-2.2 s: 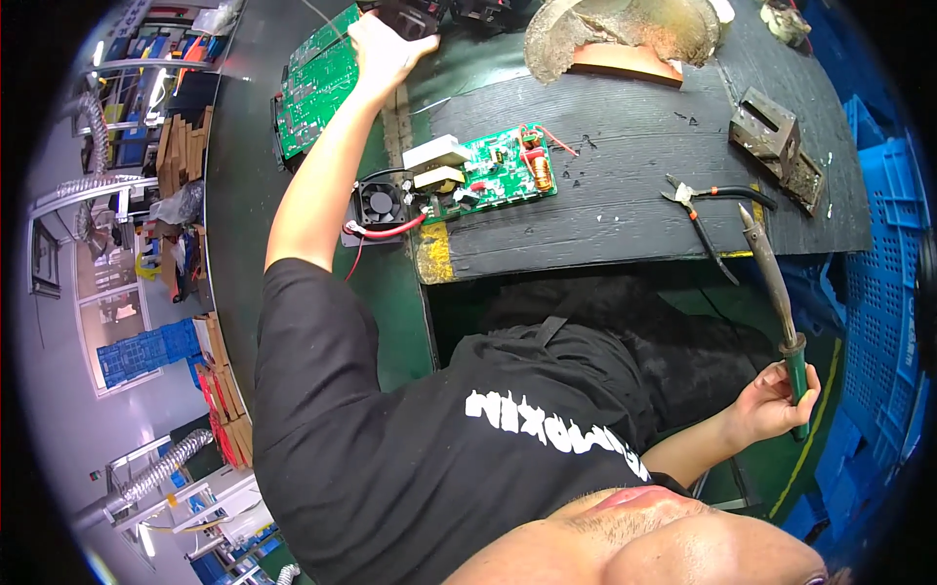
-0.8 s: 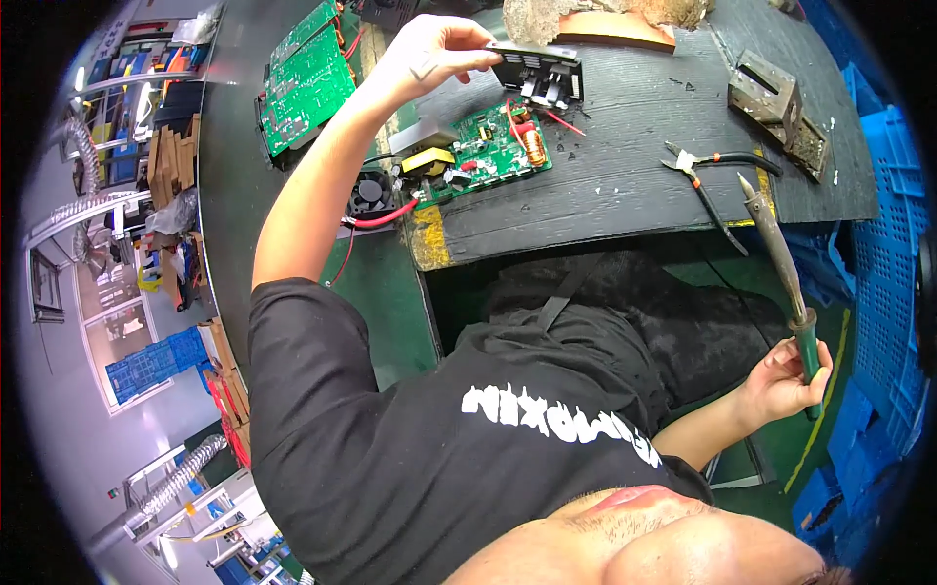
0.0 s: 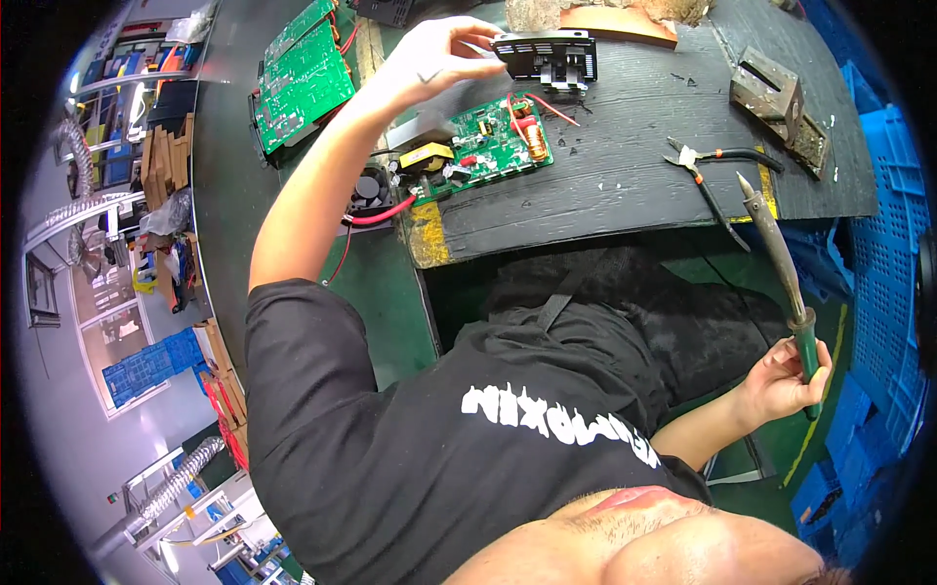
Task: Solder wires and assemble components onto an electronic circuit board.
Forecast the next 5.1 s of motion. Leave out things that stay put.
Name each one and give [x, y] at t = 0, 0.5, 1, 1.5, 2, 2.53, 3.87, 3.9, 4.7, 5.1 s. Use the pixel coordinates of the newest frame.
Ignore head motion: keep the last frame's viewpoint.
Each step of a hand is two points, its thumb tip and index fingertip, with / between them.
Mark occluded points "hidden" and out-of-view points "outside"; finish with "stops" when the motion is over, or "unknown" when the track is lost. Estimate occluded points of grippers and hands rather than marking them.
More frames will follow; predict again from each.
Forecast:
soldering iron with green handle: [791, 284] [786, 274] [789, 273] [791, 277] [788, 274] [787, 269] [715, 203] stops
black power socket panel: [548, 60] [554, 113] [554, 113] [552, 99] [563, 79] [556, 69] [578, 72] stops
silver solder wire: hidden [438, 64] [395, 64] [409, 49] [411, 33] [399, 34] [472, 77] stops
left hand: [493, 60]/[493, 40] [422, 75]/[429, 58] [490, 129]/[485, 100] [499, 124]/[511, 98] [509, 52]/[509, 44] [477, 54]/[470, 50] [577, 122]/[572, 108] [577, 122]/[572, 108] unknown
right hand: [826, 376]/[817, 337] [826, 365]/[816, 327] [826, 363]/[816, 325] [826, 366]/[818, 326] [826, 363]/[816, 323] [827, 358]/[816, 319] [789, 268]/[764, 236] [788, 268]/[764, 236] [786, 260]/[761, 231] [785, 258]/[761, 228]

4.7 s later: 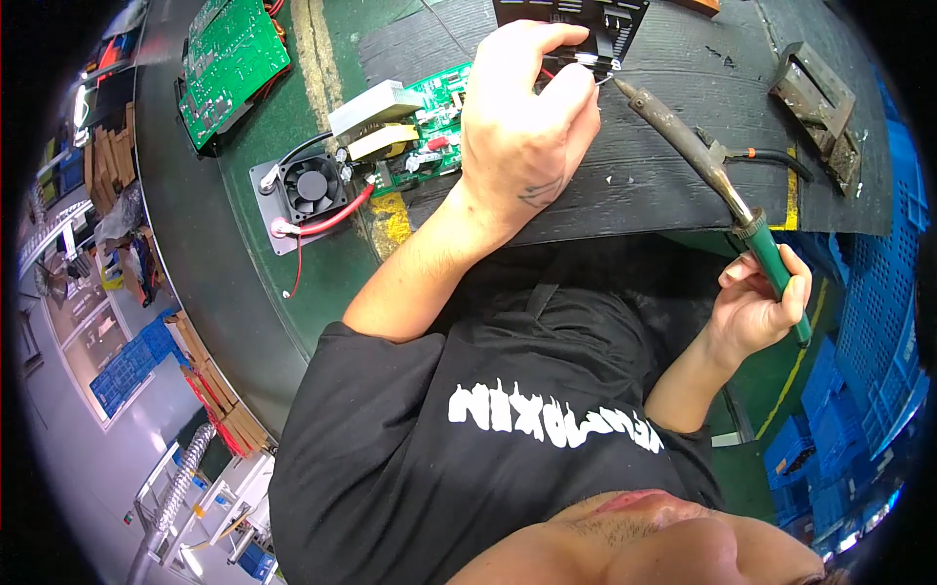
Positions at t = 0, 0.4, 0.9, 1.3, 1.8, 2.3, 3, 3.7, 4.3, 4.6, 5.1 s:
soldering iron with green handle: [733, 199] [735, 197] [737, 196] [747, 196] [745, 193] [744, 191] [749, 190] [750, 188] [750, 187] [761, 201] [773, 217]
black power socket panel: [592, 26] [593, 25] [593, 25] [594, 25] [595, 25] [596, 24] [594, 26] [599, 33] [591, 33] [574, 38] [574, 38]
silver solder wire: [447, 30] [448, 29] [445, 30] [446, 30] [448, 33] [449, 33] [443, 40] [447, 44] [434, 44] [315, 49] [388, 53]
right hand: [801, 285]/[780, 244] [802, 283]/[781, 242] [804, 284]/[782, 242] [811, 293]/[791, 245] [813, 291]/[791, 240] [813, 287]/[789, 237] [815, 287]/[792, 237] [814, 281]/[792, 232] [813, 279]/[790, 233] [817, 293]/[800, 248] [819, 315]/[808, 270]

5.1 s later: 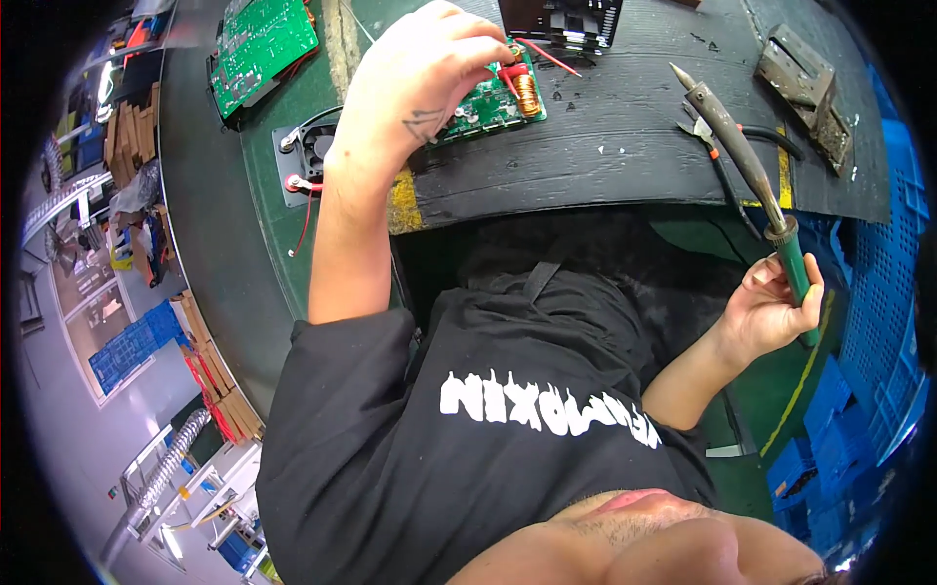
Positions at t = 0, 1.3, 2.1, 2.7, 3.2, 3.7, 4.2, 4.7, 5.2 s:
soldering iron with green handle: [766, 197] [760, 196] [755, 187] [744, 185] [753, 194] [734, 191] [714, 176] stops
black power socket panel: [561, 20] [577, 23] [589, 27] [581, 24] [582, 28] [576, 31] [578, 29] [585, 33] [586, 32]
thin red wire: [508, 58] [570, 60] [589, 66] [584, 63] [578, 67] stops
left hand: [503, 63]/[525, 48] [573, 53]/[572, 41] [576, 58]/[580, 45] [560, 57]/[566, 42] [557, 59]/[561, 52] [552, 72]/[558, 57] [552, 64]/[555, 51] [553, 73]/[559, 54] [558, 53]/[564, 44]
right hand: [818, 294]/[804, 248] [812, 288]/[798, 244] [817, 274]/[794, 230] [811, 269]/[787, 223] [811, 281]/[791, 238] [800, 275]/[778, 231] [791, 254]/[763, 216] stops

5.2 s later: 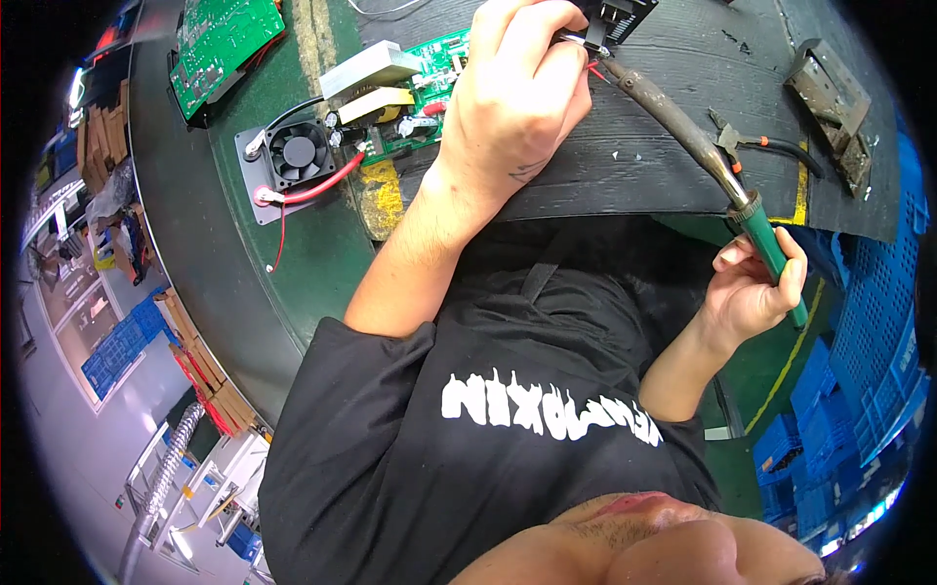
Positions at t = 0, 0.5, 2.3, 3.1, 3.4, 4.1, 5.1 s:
soldering iron with green handle: [729, 183] [726, 183] [740, 191] [742, 192] [745, 201] [752, 206] [753, 206]
black power socket panel: [608, 18] [604, 20] hidden [602, 19] [585, 19] [585, 19] outside
thin red wire: [599, 76] [599, 76] [599, 76] [599, 76] [599, 76] [561, 44] outside
right hand: [799, 269]/[775, 223] [797, 268]/[773, 223] [807, 291]/[784, 239] [806, 294]/[786, 242] [805, 297]/[786, 248] [804, 303]/[790, 258] [807, 301]/[792, 255]

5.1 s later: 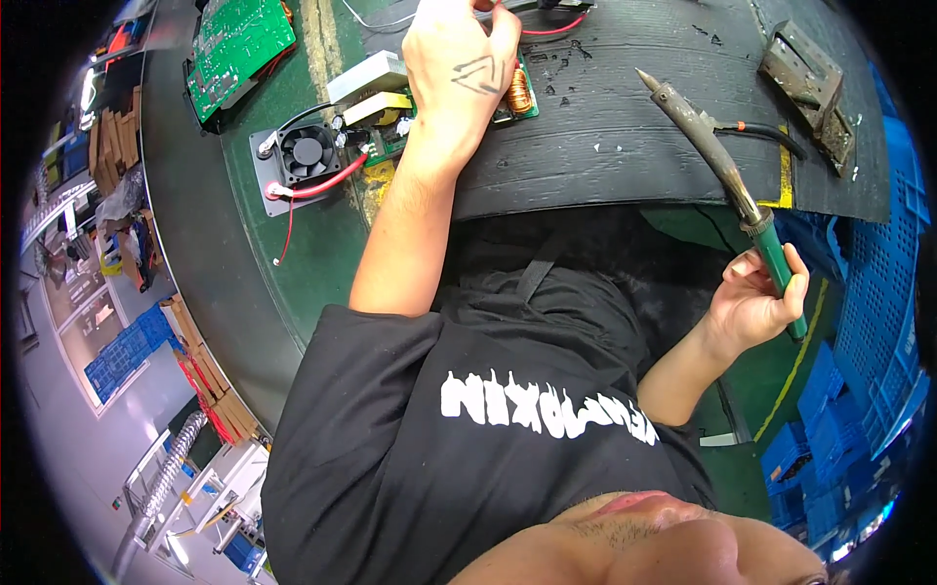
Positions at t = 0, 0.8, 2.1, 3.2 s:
soldering iron with green handle: [741, 195] [754, 191] [791, 223] [780, 208]
black power socket panel: [553, 4] [598, 38] [591, 17] [564, 9]
thin red wire: [495, 6] [521, 8] [536, 2] [515, 8]
left hand: [503, 3]/outside [515, 13]/[528, 8] [564, 6]/[539, 19] [527, 8]/[511, 3]
right hand: [802, 284]/[783, 240] [807, 287]/[791, 242] [816, 322]/[811, 281] [817, 307]/[805, 265]

